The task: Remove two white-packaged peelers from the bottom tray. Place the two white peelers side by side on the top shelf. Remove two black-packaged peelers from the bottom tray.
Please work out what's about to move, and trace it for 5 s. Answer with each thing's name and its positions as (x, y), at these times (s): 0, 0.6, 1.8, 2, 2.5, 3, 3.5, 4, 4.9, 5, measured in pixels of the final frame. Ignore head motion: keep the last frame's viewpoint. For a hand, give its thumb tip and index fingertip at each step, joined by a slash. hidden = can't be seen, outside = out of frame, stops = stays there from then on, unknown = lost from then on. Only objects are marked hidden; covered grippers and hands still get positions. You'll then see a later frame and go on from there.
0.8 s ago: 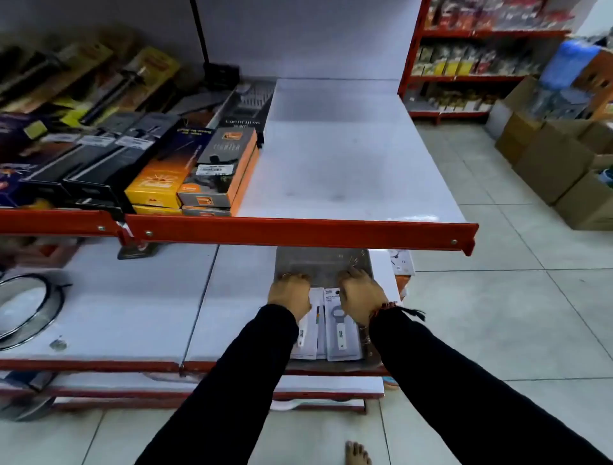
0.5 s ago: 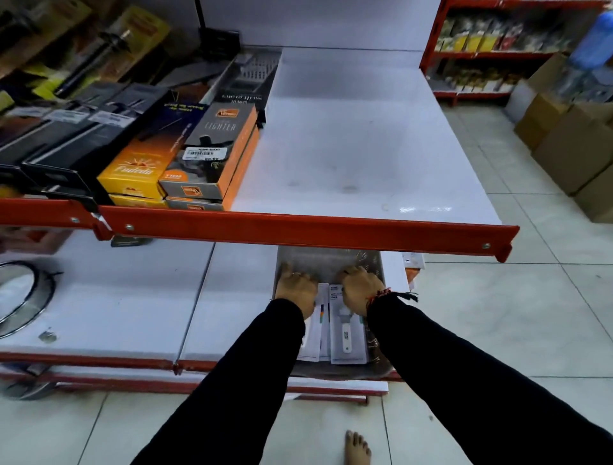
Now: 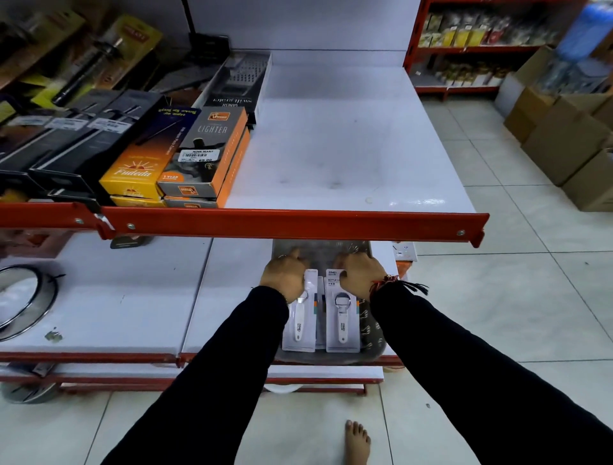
white-handled peeler on card: (301, 312) (290, 309) (274, 169) (275, 175) stops
white-handled peeler on card: (342, 311) (359, 312) (331, 169) (331, 174) (325, 180) stops
black-handled peeler on card: hidden (312, 314) (312, 314) (312, 314) (312, 314) (312, 314) (312, 314) (311, 315) (303, 322) (302, 324)
black-handled peeler on card: hidden (341, 314) (341, 314) (341, 314) (341, 314) (341, 314) (341, 314) (343, 315) (362, 331) (375, 342)
left hand: (298, 276)/(303, 267) (284, 273)/(291, 251) (269, 126)/(276, 114) (275, 135)/(283, 130) (281, 131)/(288, 128) (306, 229)/(293, 239) (305, 296)/(307, 282) (308, 288)/(307, 273) (283, 282)/(295, 260) (281, 279)/(297, 257)
right hand: (345, 275)/(340, 271) (375, 282)/(351, 247) (337, 117)/(326, 121) (335, 132)/(323, 129) (330, 129)/(325, 120) (351, 265)/(336, 261) (347, 299)/(344, 283) (345, 286)/(344, 275) (381, 284)/(369, 271) (393, 283)/(382, 272)

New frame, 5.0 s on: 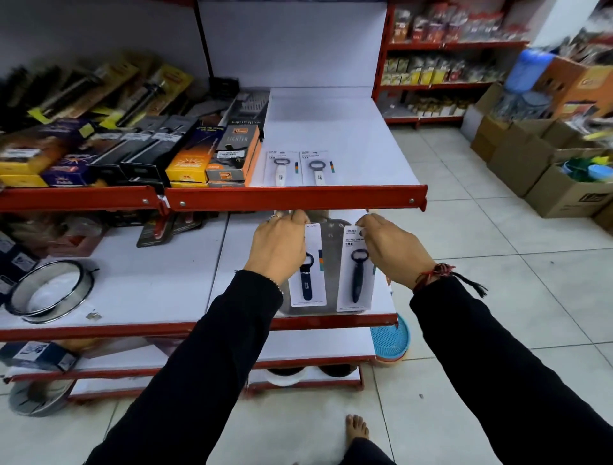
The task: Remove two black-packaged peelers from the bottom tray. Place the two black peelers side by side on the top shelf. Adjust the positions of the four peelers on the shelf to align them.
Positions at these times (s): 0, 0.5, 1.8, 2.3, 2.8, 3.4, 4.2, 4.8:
white-handled peeler on card: (282, 169) (282, 169) (282, 169) (284, 169) (282, 171) (276, 155) (276, 155) hidden
black-handled peeler on card: (306, 267) (341, 169) (351, 175) hidden hidden (350, 173) (344, 173) (345, 173)
black-handled peeler on card: (356, 268) (400, 159) (353, 182) (353, 182) (353, 182) (387, 171) (379, 171) (380, 172)
left hand: (291, 234)/(301, 221) (330, 107)/(340, 92) (337, 137)/(343, 138) (289, 182)/(287, 159) (291, 185)/(287, 158) (366, 180)/(355, 155) (356, 186)/(346, 161) (354, 186)/(346, 160)
right hand: (367, 232)/(360, 228) (417, 104)/(408, 103) (376, 140)/(373, 133) (318, 179)/(314, 157) (311, 181)/(308, 158) (389, 171)/(381, 152) (383, 179)/(375, 154) (386, 182)/(378, 156)

